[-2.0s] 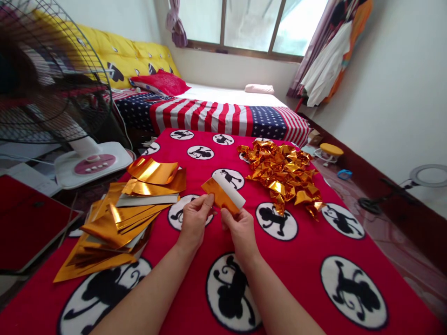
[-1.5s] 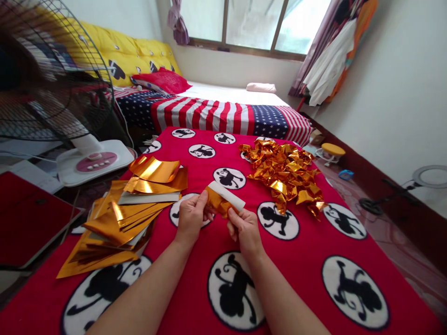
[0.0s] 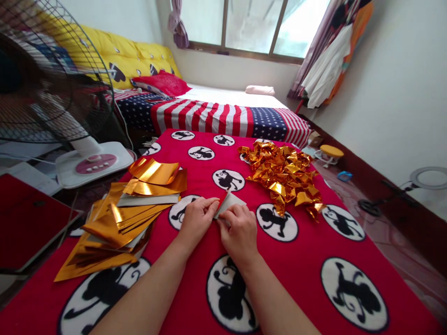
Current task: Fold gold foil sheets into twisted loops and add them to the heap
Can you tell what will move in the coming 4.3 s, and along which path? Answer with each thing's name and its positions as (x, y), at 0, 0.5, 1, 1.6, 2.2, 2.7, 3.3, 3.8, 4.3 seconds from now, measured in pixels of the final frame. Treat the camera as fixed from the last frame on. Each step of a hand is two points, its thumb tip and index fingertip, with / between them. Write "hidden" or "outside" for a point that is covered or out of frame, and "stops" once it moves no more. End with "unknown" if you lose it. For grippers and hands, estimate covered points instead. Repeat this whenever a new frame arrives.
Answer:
gold foil sheet with white backing: (229, 204) (227, 208) (229, 208) (222, 214) (227, 211) (226, 215) (226, 210) stops
left hand: (218, 203)/(221, 203) (217, 206)/(219, 207) (214, 201)/(221, 199) (220, 202)/(217, 191) (224, 210)/(228, 207) (209, 214)/(225, 214) (210, 229)/(228, 209) (215, 222)/(222, 213) (218, 208)/(221, 210)
right hand: (220, 221)/(219, 220) (238, 210)/(235, 202) (247, 199)/(247, 196) (234, 205)/(239, 200) (239, 205)/(241, 205) (248, 218)/(235, 212) (239, 223)/(234, 220) (238, 223)/(234, 221) (240, 212)/(239, 220)

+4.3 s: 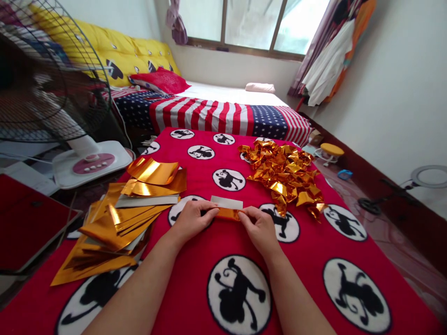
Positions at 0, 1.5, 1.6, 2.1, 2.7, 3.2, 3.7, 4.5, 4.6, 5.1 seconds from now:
left hand: (218, 209)/(221, 211) (214, 209)/(214, 207) (214, 209)/(214, 207) (213, 209)/(213, 206) (212, 208)/(213, 203) (213, 209)/(208, 207) (213, 208)/(210, 210) (218, 205)/(211, 207) (218, 204)/(212, 207) (215, 207)/(211, 211)
right hand: (240, 212)/(240, 220) (244, 214)/(244, 219) (244, 213)/(244, 219) (243, 213)/(244, 219) (243, 213)/(245, 211) (244, 213)/(246, 205) (244, 213)/(247, 205) (242, 206)/(242, 209) (243, 206)/(242, 210) (241, 208)/(241, 215)

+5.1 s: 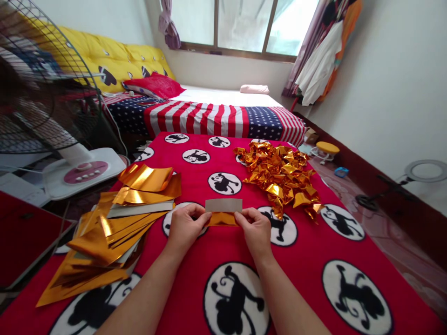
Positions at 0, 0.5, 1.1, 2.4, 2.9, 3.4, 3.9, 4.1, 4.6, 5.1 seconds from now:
left hand: (211, 213)/(206, 217) (207, 217)/(203, 221) (209, 217)/(218, 219) (210, 221)/(212, 223) (211, 223)/(217, 218) (260, 249)/(260, 218) (220, 223)/(220, 204) (216, 222)/(218, 204) (216, 222)/(218, 204) (256, 249)/(255, 219)
right hand: (237, 213)/(237, 219) (235, 218)/(237, 220) (239, 217)/(232, 219) (182, 255)/(207, 213) (212, 255)/(229, 218) (226, 244)/(221, 217) (220, 248)/(228, 219) (207, 249)/(220, 215) (211, 252)/(225, 218) unknown

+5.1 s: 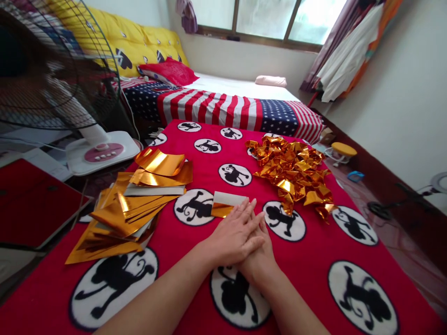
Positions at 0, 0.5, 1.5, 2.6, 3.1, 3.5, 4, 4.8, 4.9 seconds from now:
left hand: (264, 239)/(265, 211) (226, 216)/(229, 198) (255, 238)/(252, 205) (204, 203)/(217, 189) (225, 209)/(232, 191) (218, 207)/(234, 194) (214, 201)/(220, 202) (212, 196)/(221, 196) (214, 200)/(222, 200)

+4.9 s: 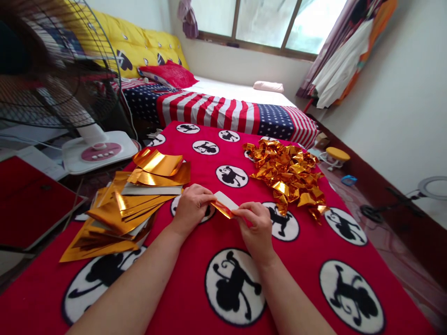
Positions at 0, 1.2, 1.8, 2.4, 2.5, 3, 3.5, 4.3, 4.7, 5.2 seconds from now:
left hand: (211, 200)/(219, 200) (222, 224)/(223, 226) (222, 220)/(221, 223) (220, 218)/(219, 223) (220, 218)/(219, 223) (220, 217)/(218, 224) (220, 218)/(217, 224) (218, 216)/(218, 222) stops
right hand: (238, 213)/(232, 214) (233, 222)/(231, 222) (233, 222)/(232, 223) (233, 223)/(231, 224) (233, 223)/(231, 224) (233, 222)/(231, 224) (233, 221)/(231, 224) (231, 221)/(231, 225) (230, 221)/(231, 226) (229, 221)/(225, 215)

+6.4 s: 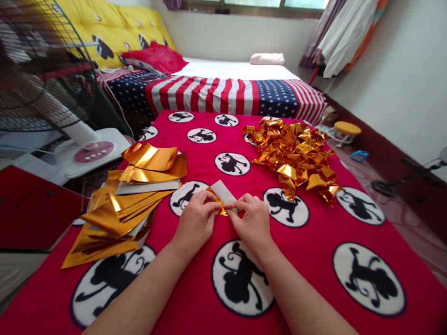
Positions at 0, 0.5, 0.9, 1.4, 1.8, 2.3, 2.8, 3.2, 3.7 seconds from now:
left hand: (217, 209)/(223, 210) (219, 210)/(228, 212) (221, 210)/(229, 212) (222, 207)/(225, 208) (221, 207)/(225, 208) (220, 205)/(224, 205) (222, 203)/(230, 199) (221, 204)/(222, 207) (221, 204)/(222, 207)
right hand: (230, 208)/(226, 208) (240, 206)/(235, 197) (249, 209)/(238, 196) (244, 206)/(233, 201) (238, 208)/(229, 211) (236, 213)/(230, 214) (235, 215)/(228, 211) (236, 214)/(231, 217) (238, 214)/(235, 218)

